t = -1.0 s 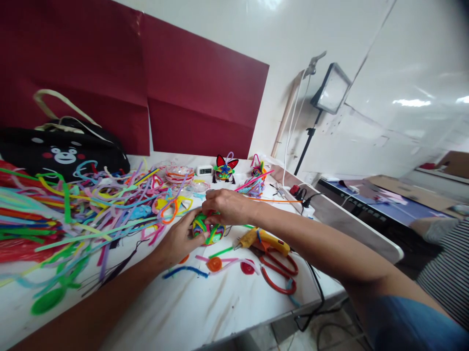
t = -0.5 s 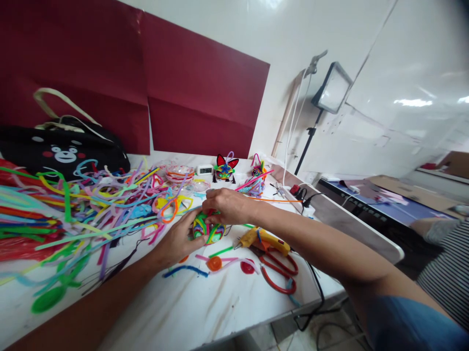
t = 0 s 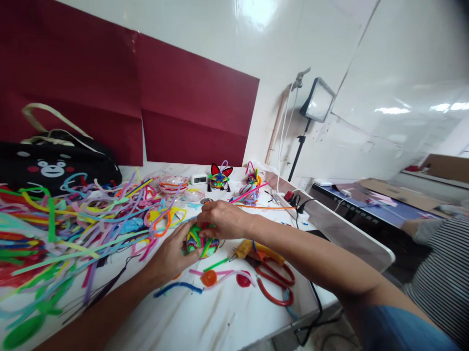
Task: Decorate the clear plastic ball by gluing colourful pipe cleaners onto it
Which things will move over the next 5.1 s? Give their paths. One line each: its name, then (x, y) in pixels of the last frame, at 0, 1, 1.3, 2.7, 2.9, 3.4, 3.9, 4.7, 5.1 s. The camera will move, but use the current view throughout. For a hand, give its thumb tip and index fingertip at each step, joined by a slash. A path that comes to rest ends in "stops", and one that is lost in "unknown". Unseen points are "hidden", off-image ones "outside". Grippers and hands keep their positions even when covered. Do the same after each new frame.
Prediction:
long hot pink pipe cleaner: (234, 201) (237, 200) (237, 201) (234, 199) (233, 199) (233, 198) (237, 197) (242, 233) (233, 243)
right hand: (200, 235)/(200, 228) (201, 235)/(200, 227) (201, 234)/(200, 227) (202, 231)/(199, 224) (202, 231)/(198, 224) (201, 230)/(198, 224) (204, 226)/(203, 221) (245, 226)/(238, 223) (270, 245)/(267, 238)

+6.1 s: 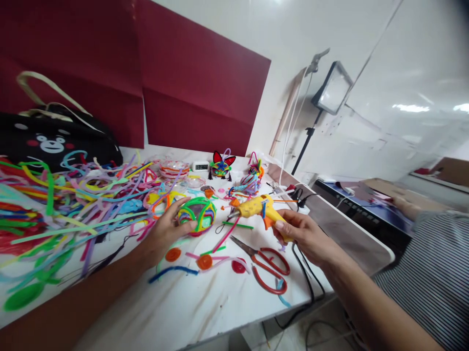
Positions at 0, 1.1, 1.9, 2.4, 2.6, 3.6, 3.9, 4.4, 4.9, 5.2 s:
clear plastic ball wrapped in colourful pipe cleaners: (196, 215) (200, 222) stops
yellow hot glue gun: (259, 209) (247, 217) (249, 218) (248, 218) (248, 218) (247, 220) (246, 222) (243, 223) stops
left hand: (198, 218)/(192, 198) (203, 230)/(199, 207) stops
right hand: (274, 225)/(272, 226) (248, 235)/(251, 224) (250, 237)/(251, 225) (249, 237)/(251, 228) (249, 237)/(251, 226) (250, 239)/(249, 228) (249, 240)/(251, 231) (247, 240)/(249, 234) (248, 241)/(253, 240) (249, 240)/(250, 237)

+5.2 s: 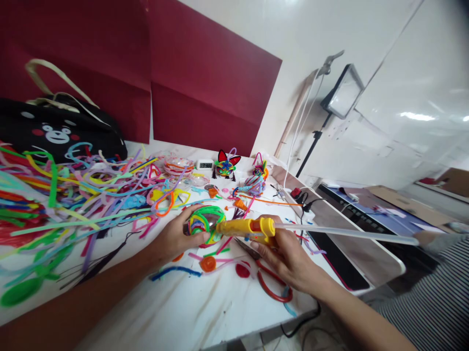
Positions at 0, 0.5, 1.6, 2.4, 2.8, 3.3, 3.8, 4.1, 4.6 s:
right hand: (257, 244)/(258, 241) (258, 243)/(256, 236) (259, 242)/(258, 240) (259, 242)/(258, 241) (258, 241)/(257, 237) (259, 242)/(258, 239) (259, 241)/(257, 237) (259, 243)/(258, 240) (259, 239)/(256, 232)

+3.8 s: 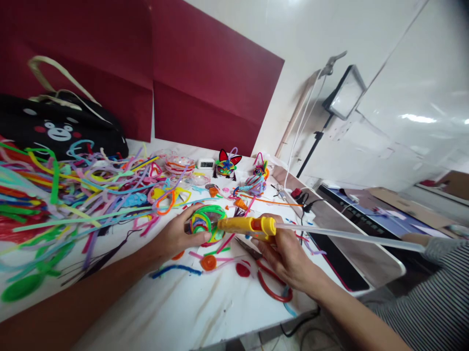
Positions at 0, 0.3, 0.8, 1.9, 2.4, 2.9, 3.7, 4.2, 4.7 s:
clear plastic ball wrapped in colourful pipe cleaners: (206, 223) (206, 223) (207, 223) (206, 220) (201, 212) (202, 214) (201, 214) (201, 217) (201, 219)
yellow hot glue gun: (251, 226) (250, 229) (251, 226) (262, 217) (254, 248) (254, 252) stops
long hot pink pipe cleaner: (231, 238) (231, 238) (231, 238) (231, 238) (231, 238) (233, 238) (228, 213) (227, 204) (226, 204)
left hand: (213, 232)/(206, 206) (212, 231)/(207, 207) (212, 231)/(206, 207) (212, 231)/(207, 205) (207, 218)/(195, 198) (207, 219)/(196, 199) (208, 220)/(198, 199) (209, 223)/(201, 201) (209, 226)/(201, 202)
right hand: (260, 240)/(258, 236) (260, 242)/(259, 240) (260, 239)/(257, 231) (261, 234)/(267, 224) (258, 262)/(261, 245) (232, 242)/(226, 244) (223, 215)/(225, 216) (215, 215)/(216, 214) (213, 214)/(214, 214)

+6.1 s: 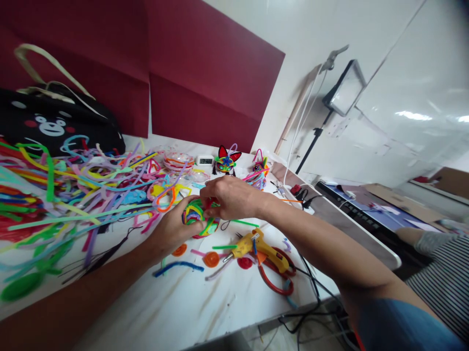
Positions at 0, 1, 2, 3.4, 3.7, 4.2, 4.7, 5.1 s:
yellow hot glue gun: (256, 247) (256, 247) (256, 247) (253, 244) (260, 232) (266, 205) (263, 207) (256, 202)
long hot pink pipe cleaner: (245, 179) (242, 176) (230, 171) (209, 175) (209, 175) (208, 174) (212, 175) (215, 176)
right hand: (208, 213)/(207, 209) (211, 210)/(204, 209) (206, 216)/(206, 201) (268, 258)/(270, 255) (273, 250)/(276, 245) (274, 222)/(275, 222) (266, 228)/(266, 213) (259, 222)/(262, 210)

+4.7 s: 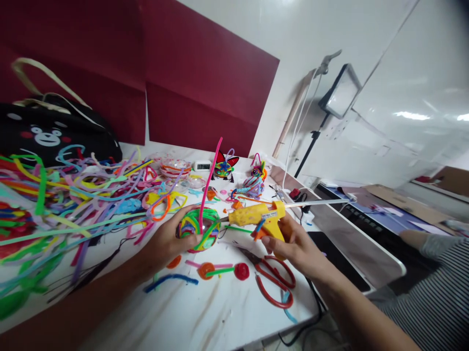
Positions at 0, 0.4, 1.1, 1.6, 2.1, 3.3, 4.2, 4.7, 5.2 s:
yellow hot glue gun: (259, 215) (251, 211) (239, 220) (235, 222) (235, 223) (232, 224) (234, 227) (230, 224) (231, 224)
right hand: (262, 238)/(263, 221) (254, 232)/(258, 219) (254, 238)/(253, 235) (249, 240)/(251, 240) (249, 241)/(252, 244) (248, 240)/(240, 226) (252, 243)/(243, 234) (245, 238)/(239, 225) (247, 239)/(241, 225)

